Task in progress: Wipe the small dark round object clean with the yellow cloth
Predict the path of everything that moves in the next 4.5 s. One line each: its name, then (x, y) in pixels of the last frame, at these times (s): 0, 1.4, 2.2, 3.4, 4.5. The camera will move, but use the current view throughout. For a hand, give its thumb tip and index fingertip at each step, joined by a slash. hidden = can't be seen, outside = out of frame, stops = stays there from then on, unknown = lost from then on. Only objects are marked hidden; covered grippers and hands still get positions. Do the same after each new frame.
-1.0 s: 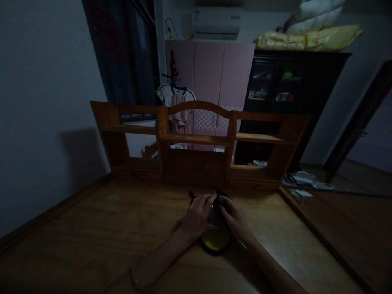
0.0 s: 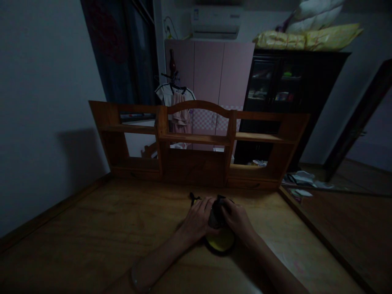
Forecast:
small dark round glass object: (213, 216) (212, 213) (212, 213) (212, 209) (212, 205)
yellow cloth with dark trim: (219, 235) (220, 232) (217, 210) (217, 234) (215, 235)
left hand: (222, 229)/(218, 201) (218, 229)/(212, 200) (220, 232)/(212, 201) (220, 221)/(211, 194) (218, 216)/(209, 192)

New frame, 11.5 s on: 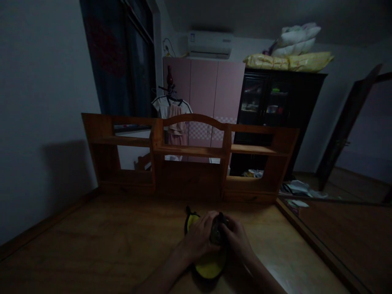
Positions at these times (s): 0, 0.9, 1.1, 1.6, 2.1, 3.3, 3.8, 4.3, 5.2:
small dark round glass object: (216, 231) (215, 229) (213, 225) (212, 223) (214, 226) (213, 222) (214, 225) (214, 228) (216, 234)
left hand: (219, 247)/(219, 214) (221, 247)/(217, 213) (221, 241)/(214, 211) (219, 235)/(212, 207) (222, 240)/(215, 209) (219, 234)/(212, 206) (220, 238)/(215, 209) (216, 243)/(218, 211) (223, 250)/(223, 216)
right hand: (220, 223)/(217, 217) (226, 219)/(222, 217) (224, 219)/(222, 215) (224, 222)/(219, 213) (224, 226)/(219, 212) (231, 215)/(227, 210) (225, 222)/(223, 221) (222, 227)/(222, 222) (220, 230)/(217, 226)

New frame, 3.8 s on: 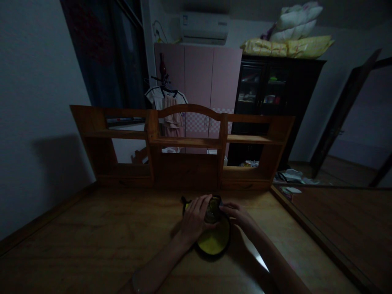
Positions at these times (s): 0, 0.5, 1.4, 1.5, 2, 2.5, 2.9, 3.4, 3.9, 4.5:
small dark round glass object: (212, 211) (212, 213) (214, 218) (214, 218) (215, 218) (215, 218) (215, 217) (215, 215) (214, 216) (213, 211)
left hand: (218, 222)/(213, 196) (214, 226)/(215, 198) (221, 232)/(220, 202) (222, 232)/(220, 202) (223, 232)/(220, 202) (222, 232)/(220, 203) (219, 226)/(220, 202) (214, 226)/(220, 201) (217, 227)/(215, 202) (216, 222)/(212, 198)
right hand: (222, 207)/(221, 206) (219, 212)/(219, 208) (217, 215)/(215, 211) (217, 215)/(215, 211) (217, 215)/(214, 209) (218, 213)/(213, 205) (220, 212)/(217, 198) (223, 208)/(217, 201) (222, 209)/(219, 209) (222, 207)/(217, 205)

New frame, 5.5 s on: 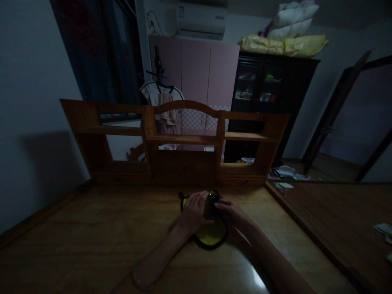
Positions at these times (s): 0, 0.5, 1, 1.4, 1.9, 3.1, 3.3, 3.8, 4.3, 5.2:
left hand: (216, 219)/(211, 194) (216, 215)/(206, 192) (216, 214)/(205, 191) (214, 215)/(206, 191) (215, 217)/(209, 193) (214, 212)/(206, 189) (213, 211)/(207, 190) (213, 215)/(208, 191) (216, 216)/(209, 193) (218, 217)/(212, 193)
right hand: (218, 206)/(213, 203) (219, 199)/(213, 201) (219, 200)/(215, 200) (220, 203)/(214, 197) (219, 203)/(214, 198) (222, 205)/(217, 193) stops

